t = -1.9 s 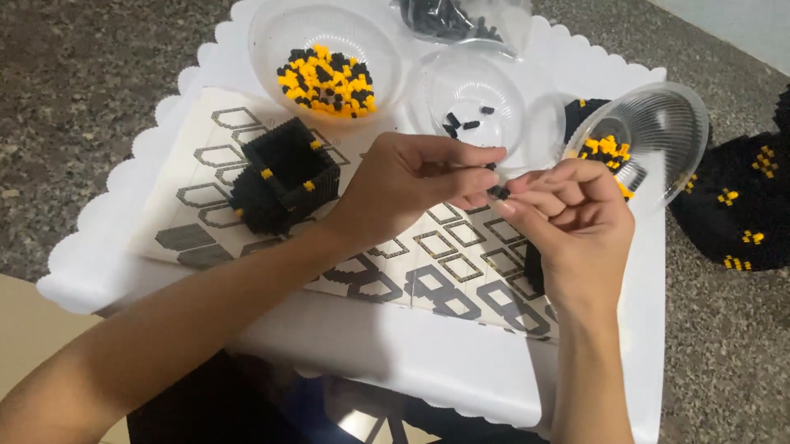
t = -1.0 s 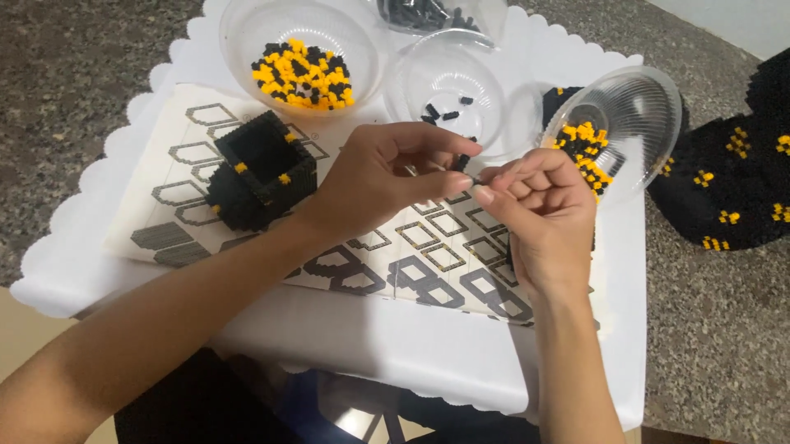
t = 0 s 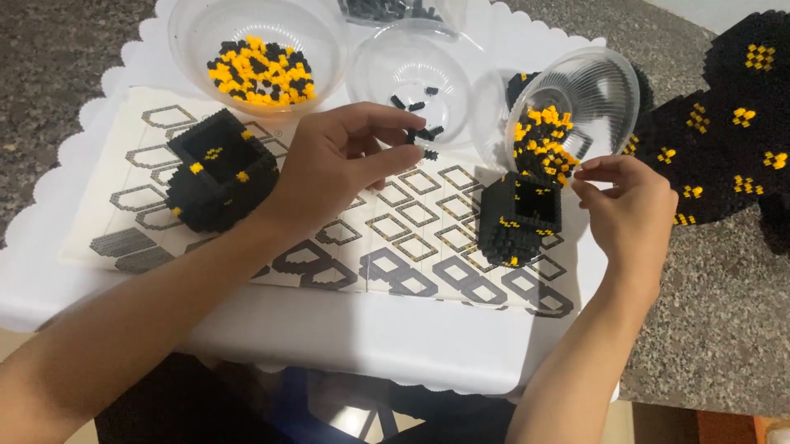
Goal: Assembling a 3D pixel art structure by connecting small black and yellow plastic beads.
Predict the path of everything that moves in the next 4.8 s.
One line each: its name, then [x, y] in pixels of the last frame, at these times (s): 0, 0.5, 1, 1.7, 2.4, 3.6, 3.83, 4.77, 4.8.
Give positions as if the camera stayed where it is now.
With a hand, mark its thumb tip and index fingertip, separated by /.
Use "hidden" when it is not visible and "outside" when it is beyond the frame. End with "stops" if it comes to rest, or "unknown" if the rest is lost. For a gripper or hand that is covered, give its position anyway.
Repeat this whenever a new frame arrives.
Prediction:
L-shaped black bead strip: [421, 147] [417, 144] [388, 131] [405, 156] [408, 156] [414, 156] [410, 158] [394, 201] [395, 201]
small yellow bead: hidden hidden [533, 145] [448, 168] [433, 170] [431, 169] [427, 171] [411, 212] [410, 212]
left hand: [418, 155]/[422, 129] [415, 151]/[418, 125] [398, 142]/[413, 123] [414, 171]/[431, 148] [414, 160]/[424, 143] [414, 159]/[423, 141] [415, 162]/[422, 143] [347, 205]/[345, 187] [352, 204]/[348, 185]
right hand: [576, 183]/[582, 175] [563, 182]/[569, 169] [544, 132]/[527, 141] [458, 165]/[452, 156] [443, 175]/[447, 158] [444, 174]/[445, 153] [439, 174]/[437, 153] [416, 220]/[422, 190] [417, 220]/[423, 189]

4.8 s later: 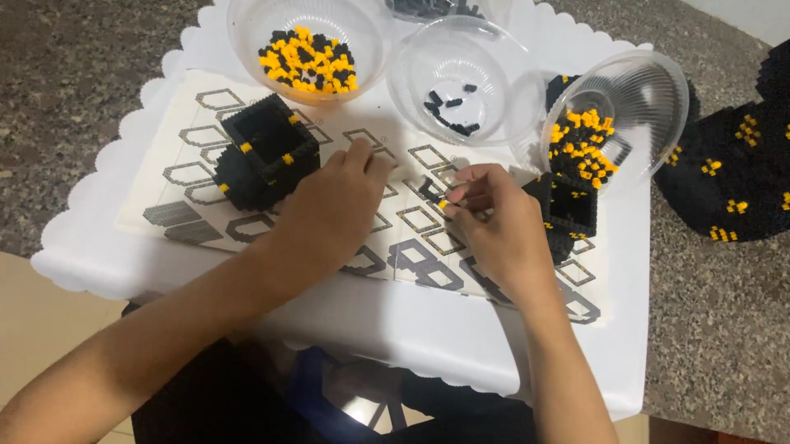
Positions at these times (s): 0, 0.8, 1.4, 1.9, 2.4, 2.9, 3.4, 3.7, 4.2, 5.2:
small white plastic hammer: [384, 160] [466, 163] [445, 179] [450, 163] [459, 184] [441, 166] [442, 166] [432, 192] [442, 168] [444, 199]
left hand: [386, 193]/[384, 175] [432, 175]/[430, 183] [409, 180]/[415, 186] [423, 182]/[430, 180] [408, 196]/[432, 181] [410, 183]/[421, 178] [400, 199]/[421, 179] [399, 203]/[418, 188] [409, 193]/[426, 174] [408, 200]/[419, 198]
right hand: [449, 212]/[457, 183] [447, 216]/[460, 176] [449, 210]/[462, 170] [457, 215]/[463, 166] [460, 211]/[463, 159] [450, 211]/[455, 162] [448, 214]/[450, 168] [444, 212]/[451, 167] [445, 212]/[448, 168] [447, 224]/[467, 158]

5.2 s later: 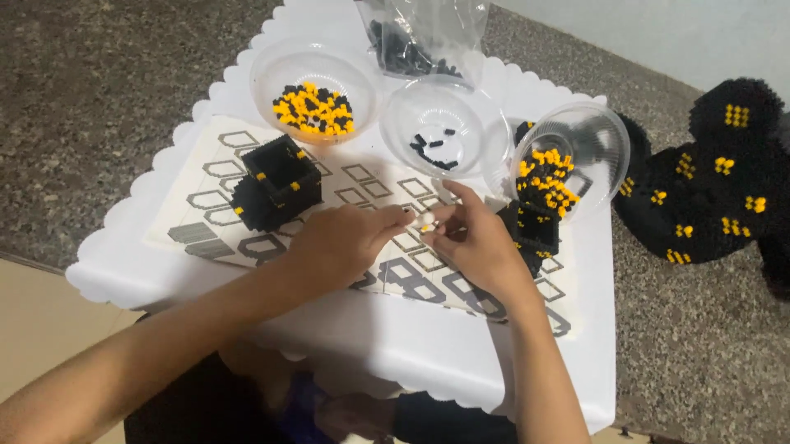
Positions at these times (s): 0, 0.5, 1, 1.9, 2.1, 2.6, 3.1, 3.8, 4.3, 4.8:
L-shaped black bead strip: [413, 221] [431, 210] [445, 183] [417, 214] [419, 210] [426, 183] [430, 182] [433, 181] [435, 184] [436, 175]
small yellow bead: [426, 229] [431, 205] [435, 182] [426, 205] [424, 209] [439, 188] [443, 187] [447, 186] [447, 189] [450, 181]
small white plastic hammer: [423, 220] [411, 190] [386, 181] [371, 160] [371, 160] hidden hidden hidden hidden hidden
left hand: [393, 220]/[403, 220] [385, 206]/[398, 191] [362, 203]/[380, 191] [412, 222]/[415, 213] [413, 208]/[415, 207] [413, 172]/[419, 171] [417, 171]/[427, 166] [417, 174]/[430, 163] [418, 176]/[430, 166] [415, 167]/[429, 157]
right hand: [428, 242]/[444, 188] [426, 237]/[432, 193] [438, 217]/[445, 196] [428, 213]/[434, 208] [437, 204]/[442, 191] [446, 198]/[448, 176] [451, 194]/[452, 176] [456, 192]/[458, 175] [452, 194]/[458, 176] [462, 191]/[462, 174]

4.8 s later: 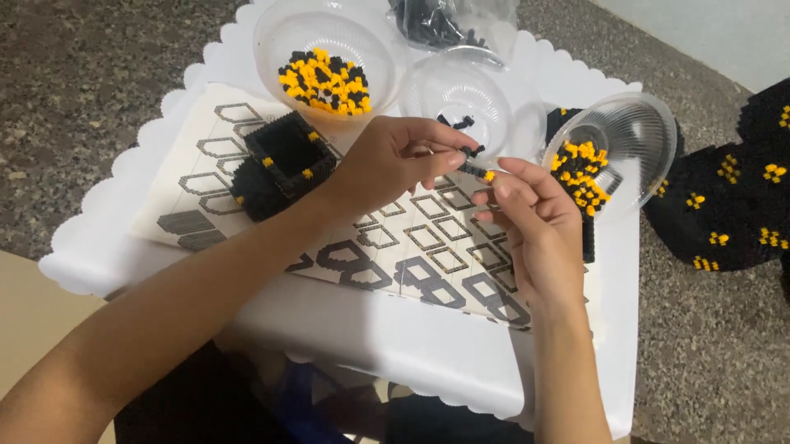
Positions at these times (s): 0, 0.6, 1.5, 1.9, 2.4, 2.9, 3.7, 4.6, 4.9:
L-shaped black bead strip: [473, 168] [473, 171] [472, 169] [465, 164] [464, 157] [469, 154] [463, 150] stops
small yellow bead: [489, 176] [491, 179] [485, 176] [483, 175] [479, 167] stops
left hand: [452, 159]/[467, 147] [457, 163]/[471, 151] [455, 174]/[472, 148] [459, 171]/[470, 146] [461, 161]/[471, 145] [462, 161]/[473, 142] [461, 157]/[470, 138] [462, 156]/[445, 162] [461, 157]/[465, 152]
right hand: [501, 189]/[500, 167] [496, 187]/[495, 172] [494, 184]/[495, 168] [498, 185]/[497, 168] [654, 148]/[647, 137] [616, 198]/[601, 181] [608, 202]/[613, 190] [577, 181]/[564, 170] [575, 188]/[558, 175]

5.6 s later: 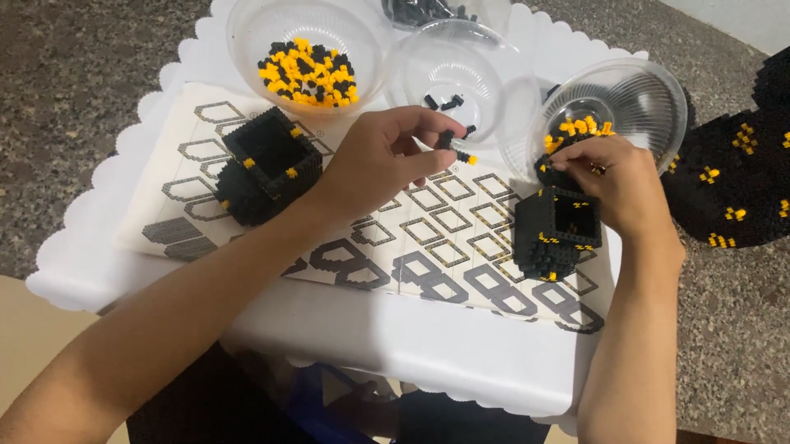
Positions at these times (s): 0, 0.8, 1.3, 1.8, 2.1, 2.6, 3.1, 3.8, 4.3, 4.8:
small black bead: [551, 164] [544, 160] [495, 169] [482, 160] [478, 161] [474, 163] [472, 166] [473, 169] stops
left hand: [452, 155]/[448, 155] [455, 159]/[474, 138] [467, 169]/[469, 157] [461, 161]/[462, 148] [458, 160]/[474, 134] [457, 159]/[462, 141] [457, 162]/[463, 139] [455, 166]/[464, 141] [456, 169]/[467, 149] [451, 175]/[466, 148]
right hand: [566, 164]/[556, 161] [548, 165]/[548, 164] [501, 175]/[505, 170] [486, 171]/[481, 152] [485, 171]/[479, 153] [481, 175]/[476, 156] [480, 176]/[475, 157] [479, 177]/[475, 159] [474, 182]/[476, 162] [483, 177]/[480, 159]

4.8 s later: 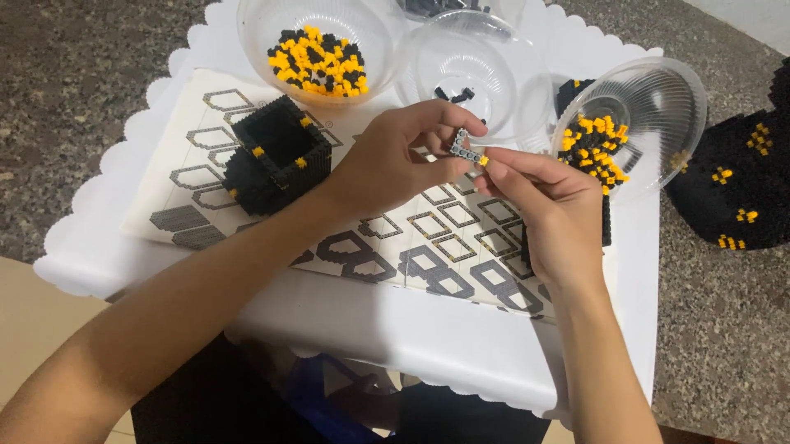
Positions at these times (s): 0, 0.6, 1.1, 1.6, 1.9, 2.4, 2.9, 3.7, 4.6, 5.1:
L-shaped black bead strip: [464, 149] [470, 149] [451, 167] [466, 155] [451, 165] [431, 189] [433, 193] hidden [434, 195] [436, 194]
small yellow bead: [483, 160] [488, 159] [469, 175] [484, 163] [470, 172] [445, 197] [447, 200] hidden [447, 199] [449, 198]
small black bead: [489, 163] [494, 162] [475, 178] [466, 187] [460, 192] [452, 200] [455, 203] hidden hidden hidden
small white plastic hammer: hidden hidden [405, 137] [412, 140] [415, 142] [456, 149] [458, 135] [459, 204] [450, 171] [459, 173]
black boot-shaped bead structure with yellow dots: [278, 154] [269, 145] [246, 136] stops
left hand: [462, 167]/[478, 139] [440, 171]/[447, 156] [389, 162]/[373, 145] [392, 162]/[395, 135] [387, 153]/[392, 138] [425, 150]/[432, 150] [433, 140]/[439, 135] [448, 198]/[435, 203] [429, 174]/[426, 184] [439, 176]/[439, 181]
right hand: [493, 170]/[491, 152] [502, 165]/[499, 146] [483, 177]/[474, 167] [497, 169]/[491, 151] [483, 177]/[474, 165] [466, 201]/[459, 179] [460, 213]/[470, 167] [458, 204]/[472, 164] [461, 210]/[467, 166] [461, 210]/[469, 162]

